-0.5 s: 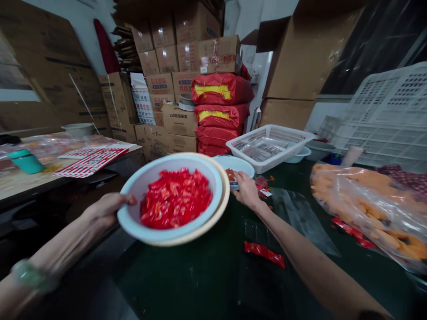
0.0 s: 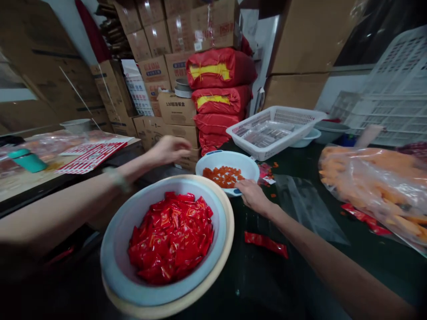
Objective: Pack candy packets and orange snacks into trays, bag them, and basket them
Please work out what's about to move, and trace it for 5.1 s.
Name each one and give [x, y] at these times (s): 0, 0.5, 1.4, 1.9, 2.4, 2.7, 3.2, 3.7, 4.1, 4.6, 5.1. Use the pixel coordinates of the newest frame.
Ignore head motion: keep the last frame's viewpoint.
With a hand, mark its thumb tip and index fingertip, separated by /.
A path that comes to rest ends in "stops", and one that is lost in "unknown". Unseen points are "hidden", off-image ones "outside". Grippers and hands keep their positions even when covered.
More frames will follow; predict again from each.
handful of small orange pieces: hidden [221, 177] [279, 170] [240, 176] [230, 180] [222, 182] [215, 182] [213, 182] [213, 176] [210, 176] [215, 167]
left hand: [188, 161]/[190, 156] [231, 171]/[228, 172] [282, 162]/[282, 171] [246, 165]/[247, 171] [242, 167]/[242, 173] [232, 172]/[232, 175] [225, 170]/[224, 175] [224, 170]/[224, 174] [222, 165]/[222, 170] [220, 166]/[220, 171] [220, 157]/[220, 159]
right hand: [241, 192]/[236, 193] [241, 193]/[236, 193] [275, 197]/[270, 196] [279, 220]/[276, 217] [276, 218]/[278, 221] [257, 217]/[256, 215] [263, 205]/[263, 209] [263, 209]/[260, 211] [287, 220]/[283, 224] [281, 232]/[277, 233] [248, 170]/[246, 170]

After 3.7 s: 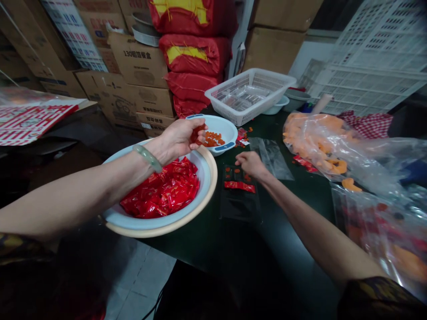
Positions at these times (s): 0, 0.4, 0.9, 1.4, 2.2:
handful of small orange pieces: [197, 133] [196, 129] [193, 131] [197, 125] [204, 127]
left hand: [206, 121]/[207, 124] [205, 118]/[205, 122] [202, 120]/[202, 124] [201, 115]/[202, 115] [209, 121]/[209, 119]
right hand: [238, 161]/[236, 163] [256, 167]/[253, 171] [251, 177]/[248, 178] [228, 127]/[226, 127] [250, 135]/[246, 133]

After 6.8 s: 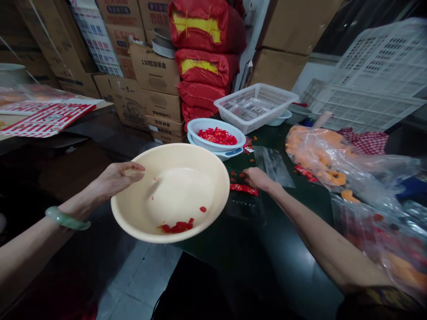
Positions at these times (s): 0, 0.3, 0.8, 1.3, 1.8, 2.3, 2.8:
right hand: [249, 177]/[243, 175] [255, 171]/[255, 170] [254, 179]/[253, 180] [252, 178]/[252, 176] [255, 177]/[254, 177] [258, 175]/[256, 176] [258, 175]/[259, 177]

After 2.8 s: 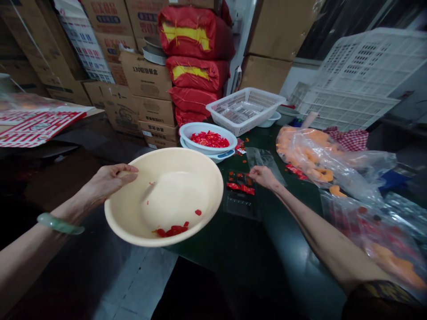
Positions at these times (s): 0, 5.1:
cream plastic basin: [165, 196] [216, 122]
left hand: [142, 176]/[139, 173] [322, 181]/[322, 181]
right hand: [251, 175]/[252, 177] [336, 286]/[326, 276]

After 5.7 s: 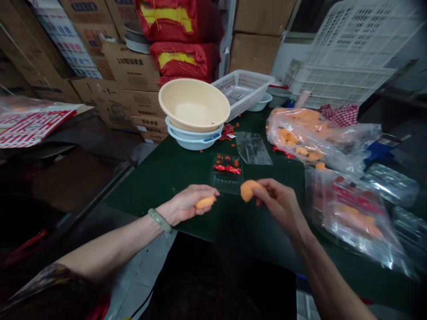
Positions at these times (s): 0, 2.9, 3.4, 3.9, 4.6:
clear compartment tray: [227, 173] [227, 173] [227, 173] [227, 173] [227, 197]
red candy packet: [220, 168] [220, 168] [220, 168] [220, 168] [224, 191]
red candy packet: [234, 171] [234, 171] [234, 171] [234, 171] [233, 192]
curved orange snack: [205, 203] [220, 203] [220, 203] [220, 203] [213, 206]
curved orange snack: [249, 189] [231, 209] [231, 209] [231, 209] [224, 210]
clear plastic tray lid: [410, 233] [426, 241] outside outside [229, 196]
right hand: [252, 189]/[251, 189] [391, 223]/[387, 225] [386, 216]/[391, 219] outside [247, 205]/[251, 196]

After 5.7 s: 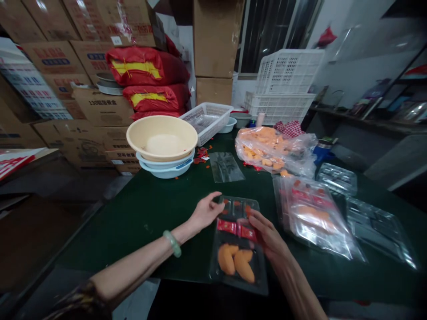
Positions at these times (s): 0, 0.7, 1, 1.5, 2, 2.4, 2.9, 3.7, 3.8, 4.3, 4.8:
clear compartment tray: [238, 242] [254, 255] [254, 255] [260, 267] [267, 314] [262, 295] [262, 315] [261, 305] [259, 301] [260, 307] [255, 298]
red candy packet: [227, 227] [240, 248] [241, 247] [243, 256] [250, 305] [242, 287] [239, 303] [239, 286] [237, 284] [238, 291] [233, 282]
red candy packet: [247, 233] [262, 248] [263, 248] [265, 250] [273, 287] [263, 269] [265, 286] [264, 280] [263, 278] [265, 284] [260, 277]
curved orange snack: [227, 258] [246, 278] [247, 280] [258, 294] outside outside outside outside outside outside outside
curved orange snack: [244, 265] [265, 280] [267, 282] [278, 291] outside [286, 317] outside outside outside outside outside
clear plastic tray lid: [238, 240] [253, 253] [254, 253] [260, 264] [267, 310] [262, 291] [262, 311] [261, 301] [259, 297] [259, 303] [255, 294]
clear plastic bag: [226, 166] [227, 166] [228, 166] [220, 189] [224, 195] [228, 195] [231, 206] [232, 218] [232, 214] [235, 216] [237, 213]
right hand: [246, 216]/[247, 212] [260, 227]/[256, 223] [260, 226]/[256, 222] [260, 233]/[255, 226] [263, 259]/[255, 248] [254, 248]/[249, 237] [255, 263]/[250, 239] [261, 262]/[263, 234] [260, 262]/[260, 234] [259, 262]/[268, 231] [256, 258]/[256, 232]

